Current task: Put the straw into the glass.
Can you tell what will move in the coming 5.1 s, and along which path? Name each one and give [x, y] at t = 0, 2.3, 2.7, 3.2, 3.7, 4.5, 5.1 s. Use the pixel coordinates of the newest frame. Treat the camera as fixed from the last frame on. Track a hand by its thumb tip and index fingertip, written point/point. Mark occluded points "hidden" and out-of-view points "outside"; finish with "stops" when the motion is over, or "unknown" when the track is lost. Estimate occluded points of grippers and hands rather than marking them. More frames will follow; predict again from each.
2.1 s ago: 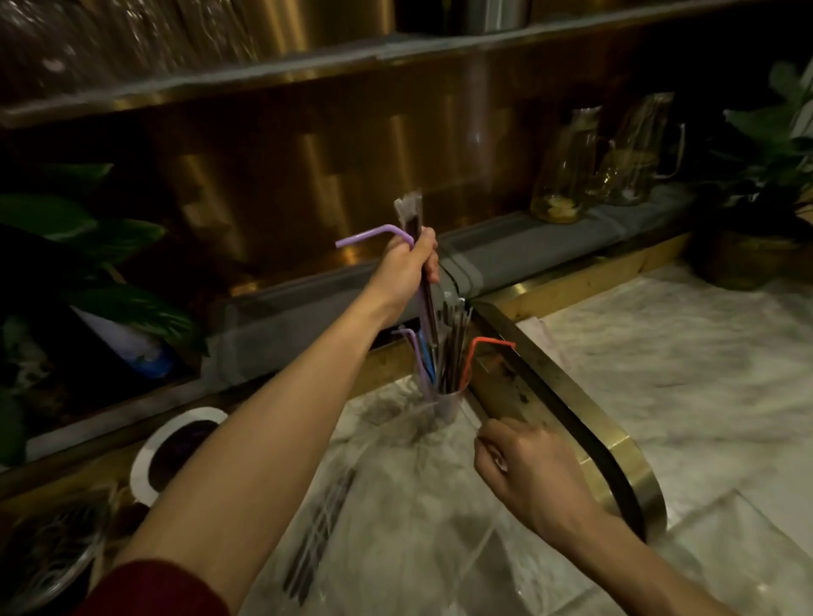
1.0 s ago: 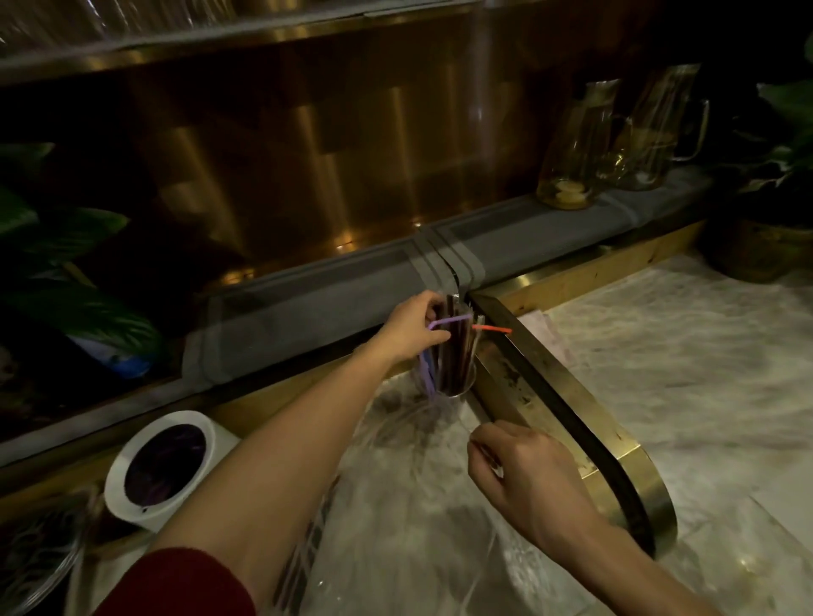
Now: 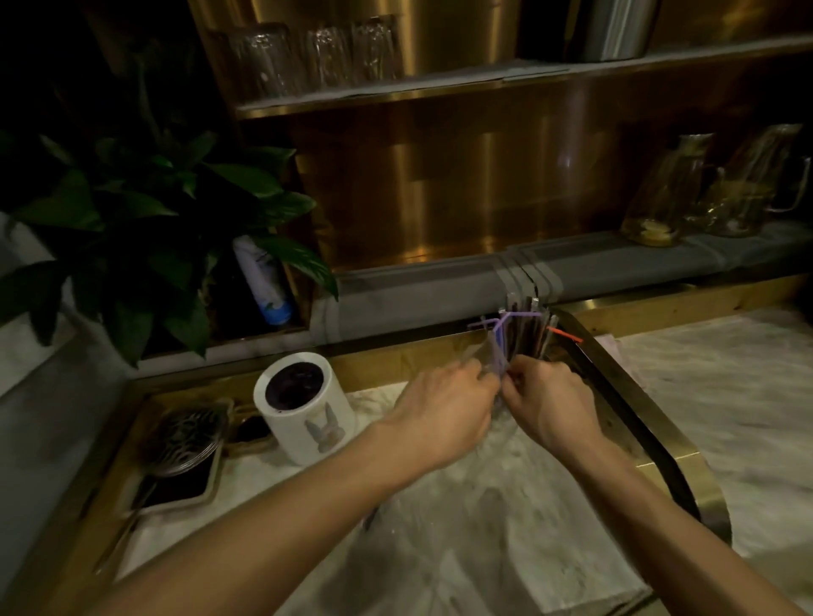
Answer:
bunch of dark wrapped straws: [372, 514] hidden [431, 407] [461, 366] [508, 245] [529, 335] [528, 340]
clear plastic package: [445, 470] [430, 438] [414, 437] [432, 470] [428, 478] [464, 509] [439, 495]
left hand: [495, 394]/[494, 380] [427, 411]/[425, 415] [438, 400]/[436, 413] [487, 320]/[482, 360] [514, 186]/[526, 214] [540, 314]/[539, 315] [518, 274]/[519, 270]
right hand: [498, 373]/[507, 389] [482, 373]/[490, 389] [475, 365]/[478, 376] [494, 392]/[500, 400] [516, 412]/[525, 426] [529, 424]/[531, 440] [516, 420]/[523, 435]

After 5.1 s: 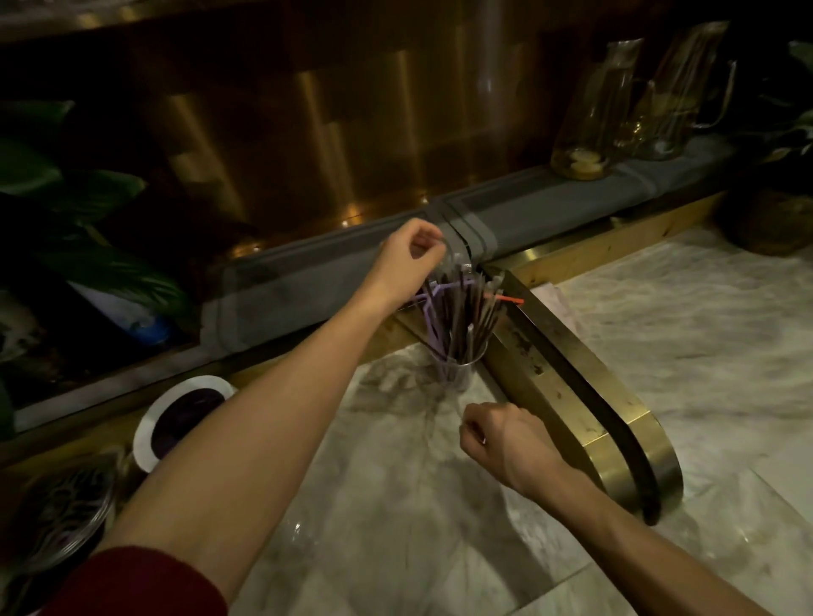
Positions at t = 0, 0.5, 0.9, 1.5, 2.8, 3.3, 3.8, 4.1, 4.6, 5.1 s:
bunch of wrapped straws with a purple bendy straw: [447, 328] [447, 328] [447, 328] [450, 310] [442, 311] [438, 310] [445, 319] stops
bunch of dark wrapped straws: [464, 324] [464, 324] [464, 324] [461, 303] [455, 306] [449, 311] [455, 316] stops
clear plastic package: [394, 489] [414, 490] stops
left hand: [442, 244]/[443, 238] [429, 269]/[431, 270] [445, 390]/[428, 352] [468, 331]/[446, 289] [454, 286]/[455, 293] [452, 282]/[412, 287] [456, 312]/[418, 279] [454, 309]/[408, 274] [432, 306]/[410, 291] [434, 293]/[439, 322]
right hand: [460, 422]/[470, 435] [494, 391]/[503, 387] [450, 380]/[477, 337] [444, 340]/[472, 291] [437, 319]/[456, 291] [429, 340]/[436, 295] [439, 320]/[439, 303] [438, 316]/[442, 307] [445, 321]/[453, 303] [449, 317]/[449, 306]

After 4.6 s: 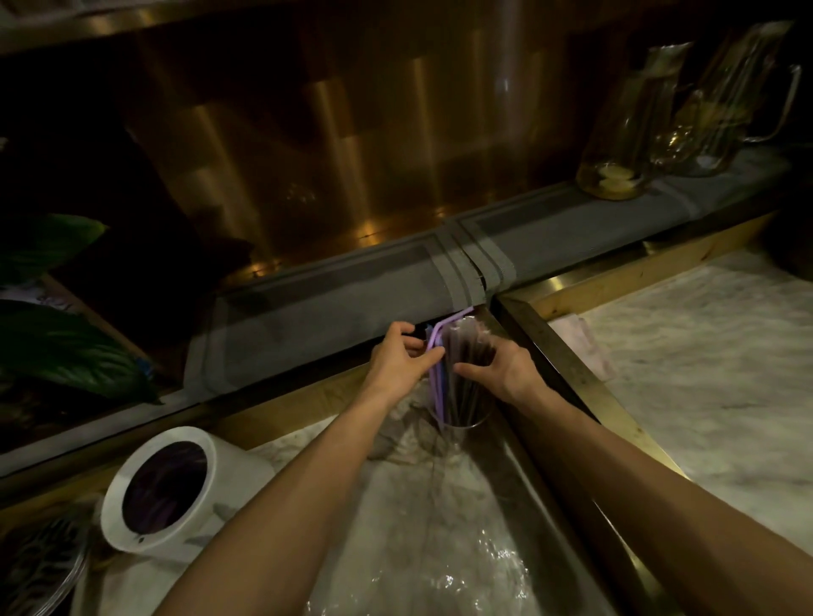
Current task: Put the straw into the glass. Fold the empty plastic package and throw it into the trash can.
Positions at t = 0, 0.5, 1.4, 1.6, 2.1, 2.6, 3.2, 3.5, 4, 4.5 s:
bunch of wrapped straws with a purple bendy straw: [451, 372] [453, 373] [455, 374] [455, 373] [451, 402] [448, 393] stops
bunch of dark wrapped straws: [466, 368] [466, 368] [468, 371] [469, 369] [461, 401] [465, 394] stops
clear plastic package: [426, 540] [426, 540] [426, 540] [426, 540] [426, 540] [426, 540] [394, 554] [376, 542] [318, 496] [305, 486]
left hand: [441, 349]/[417, 328] [444, 335]/[449, 368] [451, 348]/[456, 358] [429, 357]/[431, 358] [354, 368]/[355, 368] [268, 531]/[265, 513] outside [227, 605]/[216, 600] [31, 575]/[36, 575] outside
right hand: [456, 368]/[466, 345] [461, 364]/[461, 349] [458, 361]/[462, 344] [470, 346]/[485, 323] [415, 353]/[421, 334] [351, 460]/[354, 438] [363, 494]/[363, 464] [378, 479]/[380, 459] [381, 404]/[379, 409] [408, 404]/[400, 419]

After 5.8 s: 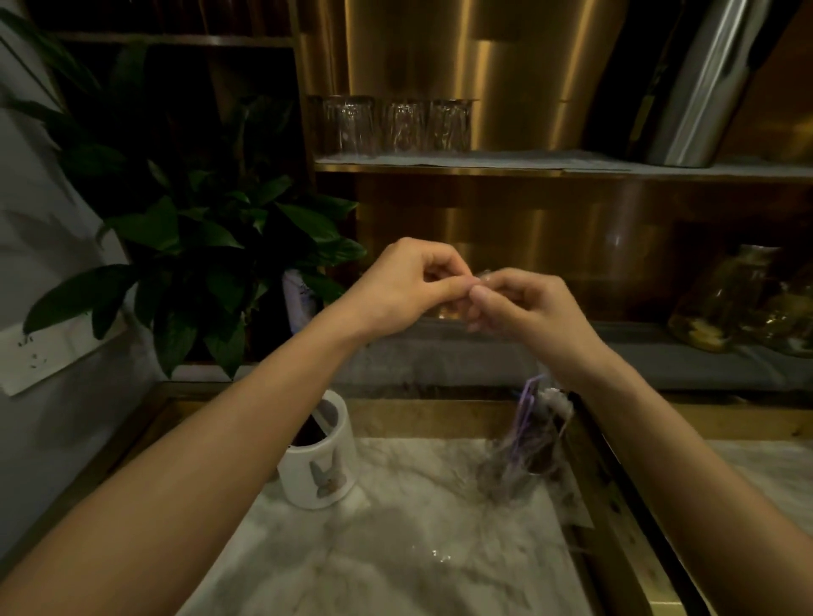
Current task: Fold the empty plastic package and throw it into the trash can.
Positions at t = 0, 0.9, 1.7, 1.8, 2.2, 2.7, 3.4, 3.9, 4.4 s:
clear plastic package: [464, 425] [475, 411] [451, 344] [447, 345] [441, 297] [464, 337] [413, 250] [393, 193] [433, 220]
left hand: [476, 282]/[475, 285] [376, 352]/[391, 358] [371, 317]/[386, 316] [362, 300]/[380, 292] [352, 295]/[365, 286] [338, 265]/[363, 278] [377, 161]/[387, 146] [339, 194]/[260, 153] [359, 229]/[384, 200]
right hand: [474, 294]/[459, 292] [607, 297]/[592, 301] [540, 316]/[528, 321] [536, 324]/[525, 317] [549, 307]/[538, 293] [577, 274]/[568, 271] [496, 224]/[469, 224] [473, 202]/[463, 200] [508, 218]/[491, 208]

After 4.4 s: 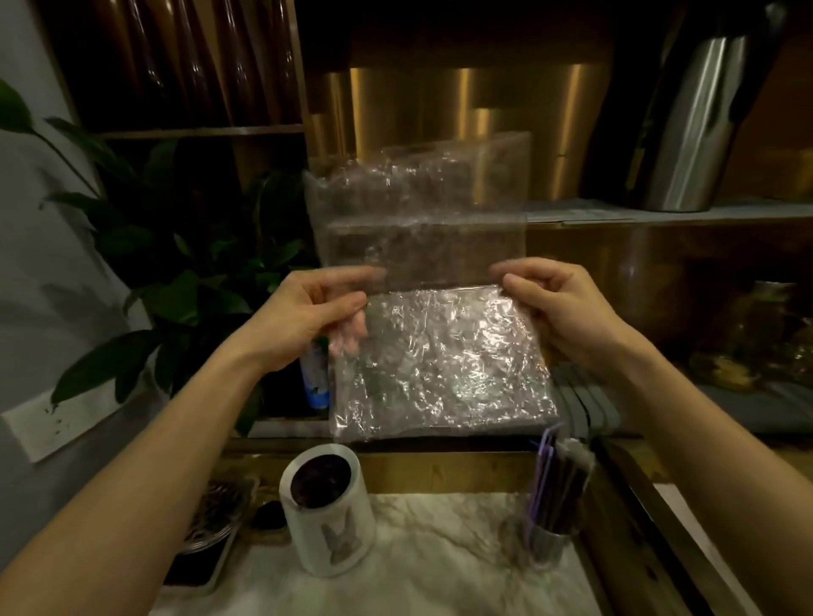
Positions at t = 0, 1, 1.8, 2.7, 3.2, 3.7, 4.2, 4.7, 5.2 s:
clear plastic package: [432, 290] [383, 315] [402, 312] [365, 304] [309, 285] [275, 386] [311, 445] [319, 467] [320, 480]
left hand: [364, 298]/[386, 270] [366, 258]/[378, 230] [363, 316]/[381, 291] [321, 230]/[337, 186] [295, 279]/[291, 269] [255, 384]/[256, 382] [293, 443]/[289, 447] [301, 477]/[296, 473] [308, 482]/[310, 471]
right hand: [506, 281]/[489, 271] [391, 281]/[385, 288] [443, 296]/[425, 287] [365, 291]/[368, 289] [334, 287]/[325, 275] [300, 380]/[301, 376] [330, 436]/[335, 445] [327, 463]/[322, 439] [336, 471]/[332, 472]

